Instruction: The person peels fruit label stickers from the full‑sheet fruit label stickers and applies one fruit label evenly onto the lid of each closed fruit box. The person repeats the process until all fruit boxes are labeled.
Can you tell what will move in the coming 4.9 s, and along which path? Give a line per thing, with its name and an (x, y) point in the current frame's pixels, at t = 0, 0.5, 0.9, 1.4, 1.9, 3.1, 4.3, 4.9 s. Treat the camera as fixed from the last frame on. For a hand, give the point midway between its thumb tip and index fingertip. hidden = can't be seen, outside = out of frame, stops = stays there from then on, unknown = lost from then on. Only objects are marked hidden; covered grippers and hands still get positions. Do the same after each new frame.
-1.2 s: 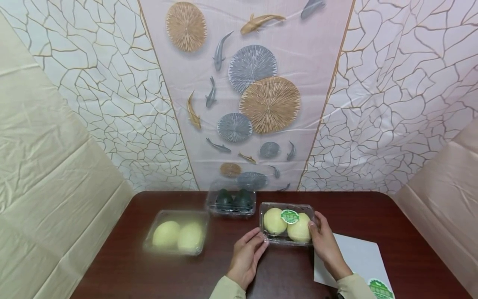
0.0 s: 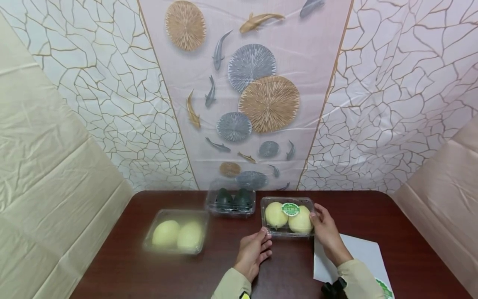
labeled clear box of yellow fruit: (288, 217) (289, 213) (288, 210) (288, 206) (290, 203) stops
left hand: (272, 228) (275, 225) (274, 220) (275, 218) (276, 215) (273, 211) (260, 223) (237, 231)
right hand: (317, 206) (318, 204) (318, 200) (318, 195) (318, 194) (320, 190) (295, 212) (261, 228)

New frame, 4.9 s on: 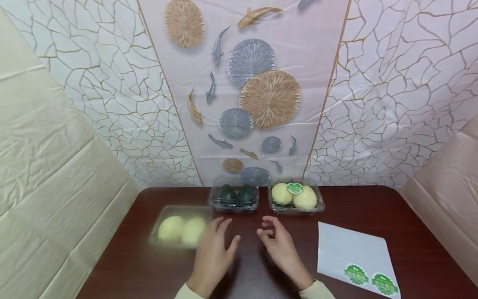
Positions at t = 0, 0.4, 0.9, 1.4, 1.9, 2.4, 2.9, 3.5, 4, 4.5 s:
unlabeled clear box of yellow fruit: (182, 228) (182, 228) (182, 228) (181, 226) (176, 226) (170, 226) stops
left hand: (239, 226) (219, 222) (210, 228) (209, 229) (205, 227) (198, 227) (198, 228) (198, 227) (224, 214) (220, 213)
right hand: (264, 223) (243, 229) (224, 228) (215, 226) (210, 225) (218, 221) (261, 207) (258, 204) (258, 204) (261, 206)

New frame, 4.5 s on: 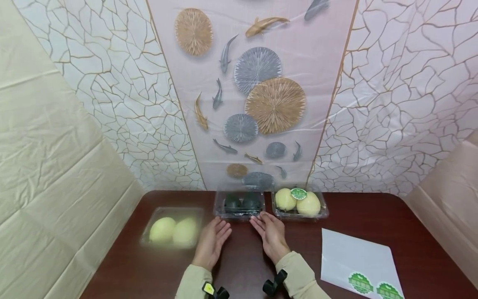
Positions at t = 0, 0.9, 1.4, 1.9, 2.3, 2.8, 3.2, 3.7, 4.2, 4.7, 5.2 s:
clear box of dark avocados: (240, 203) (241, 210) (242, 212) (243, 215) (243, 217) (244, 221) (245, 223) (246, 229) (247, 235) (252, 239) (259, 244)
left hand: (224, 217) (225, 221) (225, 222) (226, 225) (226, 229) (227, 233) (226, 236) (226, 242) (227, 249) (231, 235) (243, 232)
right hand: (265, 211) (268, 219) (268, 222) (270, 224) (270, 228) (273, 233) (278, 231) (277, 221) (275, 221) (281, 224) (289, 229)

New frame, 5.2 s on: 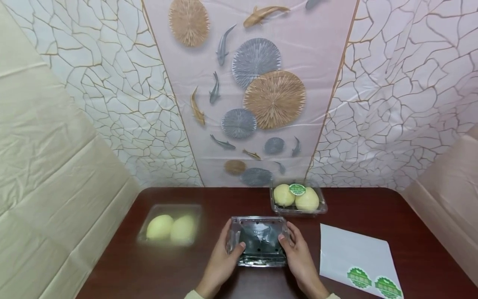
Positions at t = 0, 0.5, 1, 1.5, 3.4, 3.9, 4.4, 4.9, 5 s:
white sticker sheet: (359, 261) (359, 261) (359, 261) (359, 261) hidden hidden (345, 252) (343, 248) (342, 247)
round green fruit label: (359, 277) (359, 277) (359, 277) (359, 277) (359, 277) (344, 266) (333, 259) (332, 254) (331, 254)
left hand: (242, 229) (247, 232) (245, 233) (245, 233) (239, 235) (237, 234) (239, 238) stops
right hand: (288, 225) (291, 227) (300, 229) (341, 244) unknown

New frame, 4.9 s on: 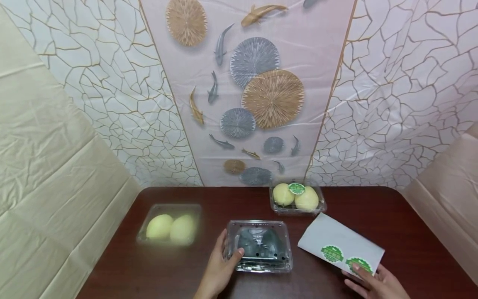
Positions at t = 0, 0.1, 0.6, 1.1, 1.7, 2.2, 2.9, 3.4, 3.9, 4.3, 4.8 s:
white sticker sheet: (342, 247) (341, 246) (343, 248) (326, 240) (314, 232) (322, 233) (331, 226) (332, 231) (329, 232) (330, 230) (330, 228)
round green fruit label: (332, 253) (330, 253) (337, 248) (318, 239) (288, 231) (290, 234) hidden hidden hidden (298, 249) (297, 246)
left hand: (239, 238) (239, 237) (240, 231) (276, 235) (294, 236) (296, 236) (303, 244) (304, 247) (303, 247) (299, 245) (295, 242)
right hand: (356, 254) (355, 256) (361, 251) (345, 244) (310, 236) (304, 243) (306, 246) (310, 251) stops

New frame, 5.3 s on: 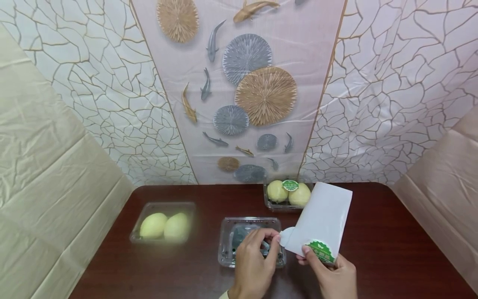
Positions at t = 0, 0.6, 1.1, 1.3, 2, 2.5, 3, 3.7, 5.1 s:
white sticker sheet: (323, 223) (324, 223) (328, 234) (333, 233) (331, 237) (320, 242) stops
round green fruit label: (288, 237) (281, 233) (279, 232) (278, 231) (276, 232) (276, 234) (274, 236) (277, 236) (274, 241)
left hand: (283, 234) (276, 230) (274, 229) (273, 229) (271, 230) (271, 232) (270, 234) (271, 238) (262, 234)
right hand: (308, 243) (313, 245) (322, 243) (332, 242) (340, 250) (342, 261) (350, 252) (285, 243) (286, 247)

